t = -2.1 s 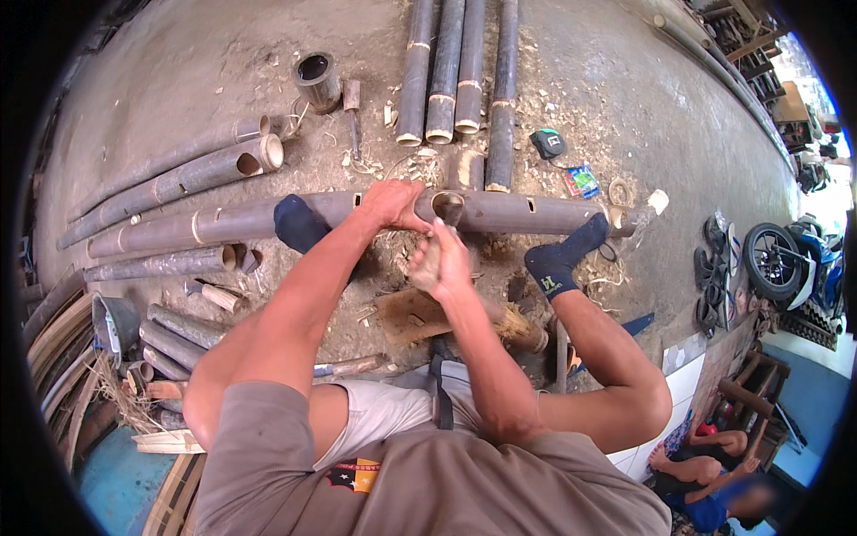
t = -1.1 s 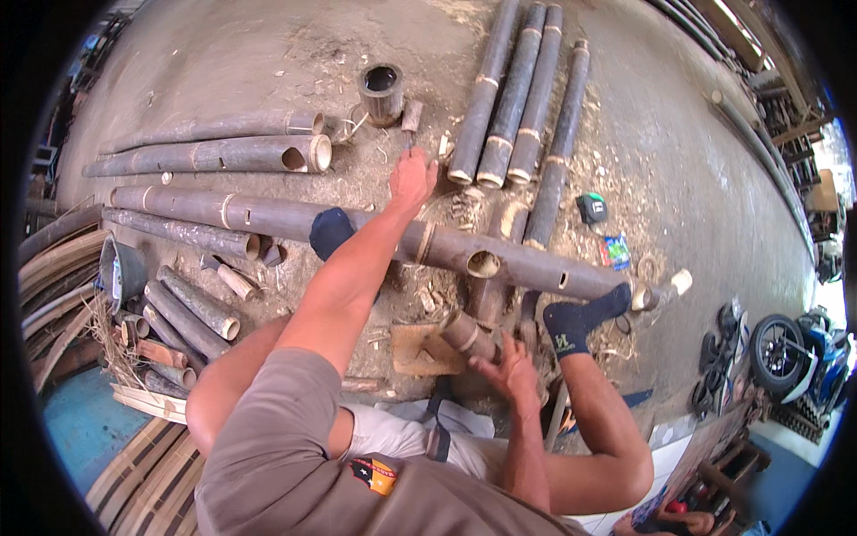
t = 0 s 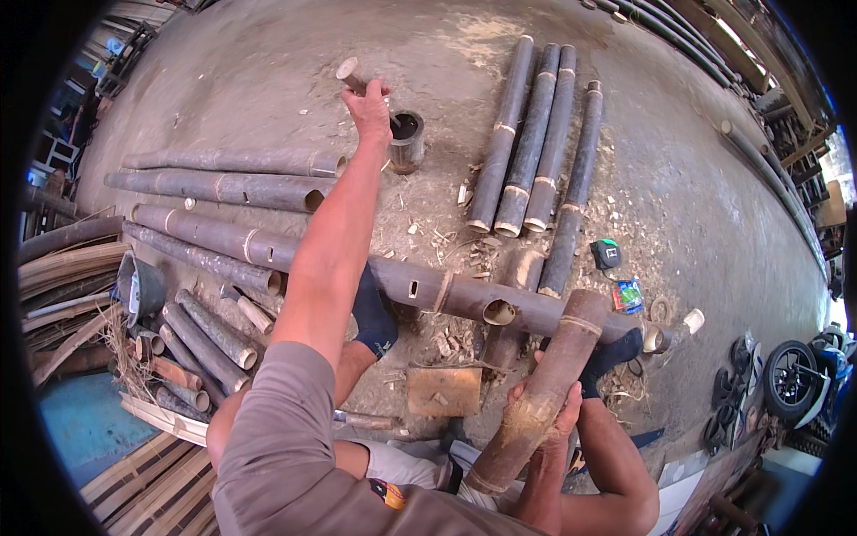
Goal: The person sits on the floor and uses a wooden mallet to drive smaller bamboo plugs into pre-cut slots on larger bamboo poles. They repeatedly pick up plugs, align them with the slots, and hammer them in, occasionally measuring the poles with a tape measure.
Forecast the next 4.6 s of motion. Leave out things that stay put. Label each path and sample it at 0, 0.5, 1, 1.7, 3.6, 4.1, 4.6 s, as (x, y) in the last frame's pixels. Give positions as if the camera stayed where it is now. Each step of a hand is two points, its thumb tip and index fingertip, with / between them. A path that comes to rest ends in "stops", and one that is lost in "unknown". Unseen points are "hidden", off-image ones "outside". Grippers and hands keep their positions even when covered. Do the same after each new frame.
frayed bamboo mallet: (542, 393) (589, 428) (593, 487) (633, 328) (600, 399) (599, 333) (608, 268)
wooden-handled chisel: (364, 90) (380, 108) (512, 246) (508, 260) (511, 270) stops
left hand: (378, 75)/(363, 77) (360, 95)/(377, 92) (539, 251)/(522, 235) (530, 264)/(518, 263) (537, 275)/(528, 259) (534, 271)/(525, 260) (534, 283)/(527, 264)
right hand: (585, 383)/(540, 354) (604, 404)/(556, 379) (588, 415)/(550, 394) (585, 370)/(617, 332) (570, 378)/(616, 340) (570, 347)/(620, 299) (582, 304)/(627, 235)

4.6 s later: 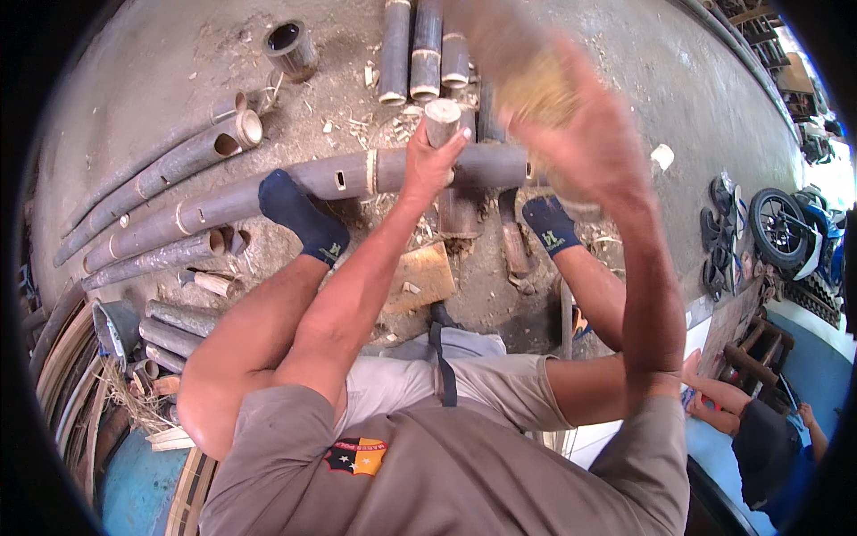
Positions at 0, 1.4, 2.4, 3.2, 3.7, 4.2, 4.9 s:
frayed bamboo mallet: (529, 74) (549, 211) (492, 202) (491, 190) (563, 146) (526, 201) (469, 278)
wooden-handled chisel: (442, 130) (429, 118) (438, 135) (448, 159) (461, 143) (424, 127) (375, 79)
left hand: (469, 137)/(456, 121) (461, 120)/(446, 116) (475, 160)/(468, 141) (481, 154)/(472, 143) (489, 151)/(478, 133) (467, 134)/(457, 136) (391, 84)/(368, 85)
right hand: (516, 127)/(547, 46) (521, 254)/(566, 204) (485, 261)/(528, 196) (487, 245)/(526, 180) (509, 230)/(570, 167) (507, 253)/(558, 193) (483, 318)/(495, 262)

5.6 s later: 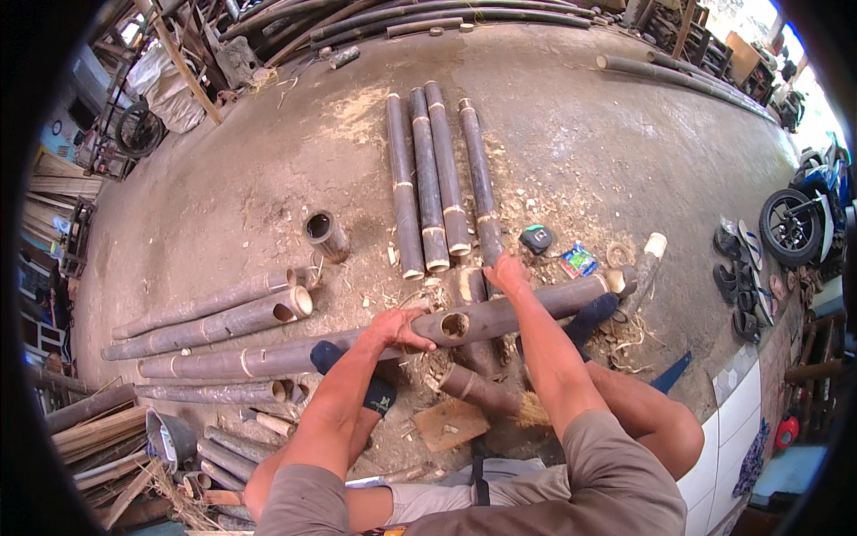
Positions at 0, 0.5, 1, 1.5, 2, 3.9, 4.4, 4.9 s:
long slotted bamboo pole: (359, 346) (399, 406) stops
frayed bamboo mallet: (498, 399) (498, 399) (494, 396) (506, 397) (591, 375) hidden hidden hidden
dark medium-length bamboo pole: (481, 185) (475, 196) (359, 218) (351, 210) (416, 191) (448, 151) (458, 151) (457, 156)
left hand: (432, 352)/(425, 317) (426, 299)/(413, 287) (361, 193)/(356, 192) (385, 216)/(367, 210) (461, 226)/(423, 201) (487, 192)/(437, 161) (490, 201)/(444, 169) (489, 207)/(445, 180)
right hand: (484, 271)/(502, 262) (469, 270)/(474, 278) (493, 418)/(507, 372) (517, 419)/(532, 389) (577, 404)/(592, 362) unknown

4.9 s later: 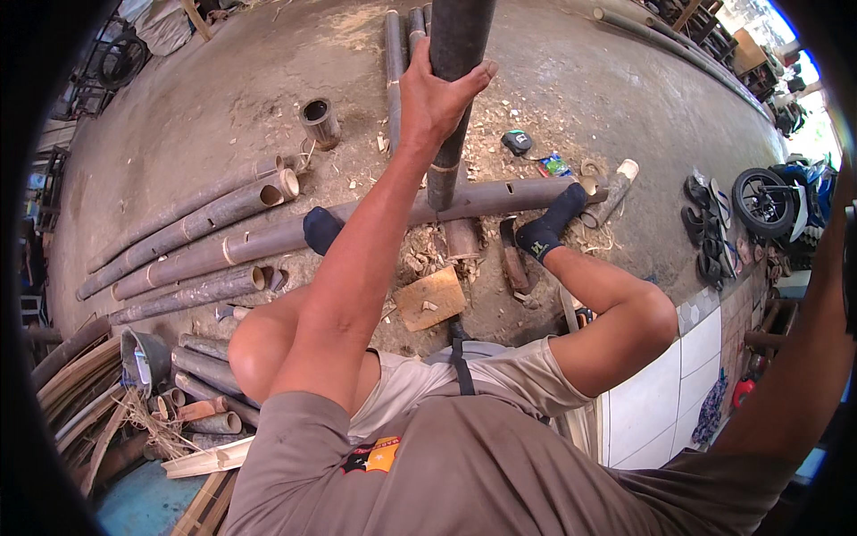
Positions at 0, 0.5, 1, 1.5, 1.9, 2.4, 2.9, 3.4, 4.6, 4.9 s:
frayed bamboo mallet: hidden hidden hidden hidden (520, 260) (486, 289) (492, 276) stops
dark medium-length bamboo pole: (458, 51) (452, 58) (453, 56) (445, 58) (460, 69) (460, 69) (488, 58) (528, 76) (386, 56) (448, 50)
left hand: (493, 68)/(457, 50) (490, 75)/(454, 60) (488, 81)/(453, 67) (452, 101)/(436, 101) (440, 219)/(435, 228) (436, 209)/(438, 213) (480, 132)/(455, 119) (496, 150)/(469, 113) (478, 150)/(456, 122) (475, 137)/(446, 114)

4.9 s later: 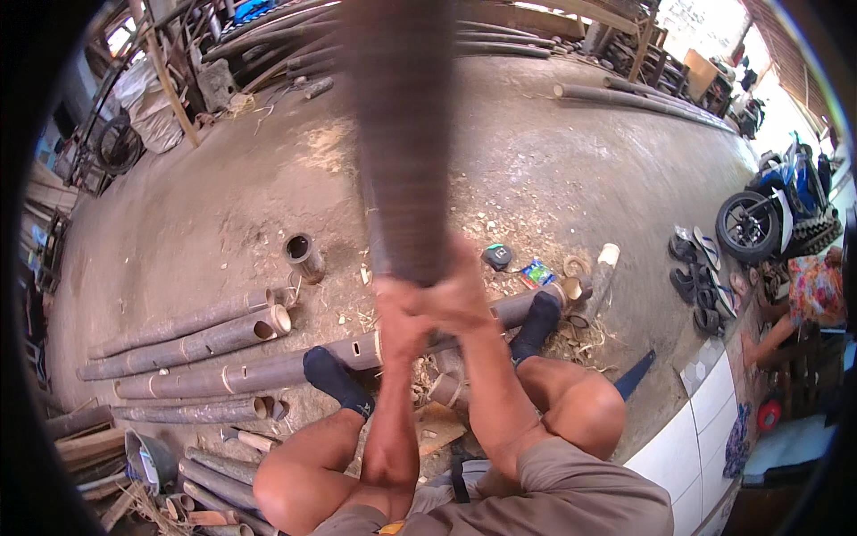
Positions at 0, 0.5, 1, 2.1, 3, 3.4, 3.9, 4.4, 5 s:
long slotted bamboo pole: (348, 355) (348, 355) (348, 355) (348, 355) (362, 347) (392, 336) (388, 338) (436, 331) (433, 331)
dark medium-length bamboo pole: (406, 194) (294, 194) (346, 174) (427, 236) (439, 200) stops
short bamboo piece with pale tip: (600, 280) (600, 280) (600, 280) (600, 280) (600, 280) (598, 283) (595, 291) (607, 297) (607, 297)
left hand: (441, 295)/(413, 263) (416, 289)/(396, 261) (406, 276)/(370, 247) (377, 306)/(374, 265) (351, 375)/(346, 338) (386, 363)/(379, 325) (371, 368)/(372, 325) (419, 360)/(416, 318) (375, 371)/(371, 331)
right hand: (369, 293)/(378, 240) (327, 286)/(347, 230) (329, 261)/(363, 151) (441, 336)/(453, 335) (472, 352)/(481, 352) (597, 292)/(607, 302) (582, 303)/(603, 315) (574, 285)/(599, 282) (444, 367)/(463, 351)

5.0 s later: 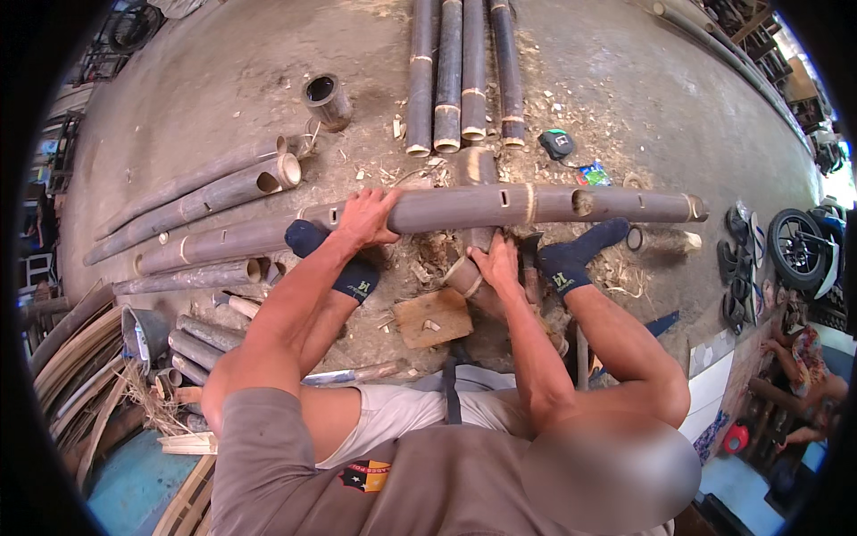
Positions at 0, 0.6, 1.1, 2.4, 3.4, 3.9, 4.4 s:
long slotted bamboo pole: (469, 206) (501, 200) (471, 203) (476, 211) (474, 210) (494, 202) (491, 205)
left hand: (390, 238)/(396, 191) (429, 230)/(434, 184) (430, 235)/(433, 189) (429, 242)/(432, 193) (438, 240)/(430, 191) (446, 221)/(430, 194) (441, 208)/(433, 191)
right hand: (468, 249)/(494, 236) (474, 248)/(493, 238) (487, 229)/(491, 181) (480, 236)/(487, 189) (479, 221)/(493, 183) (543, 148)/(564, 131) (576, 137)/(564, 141)

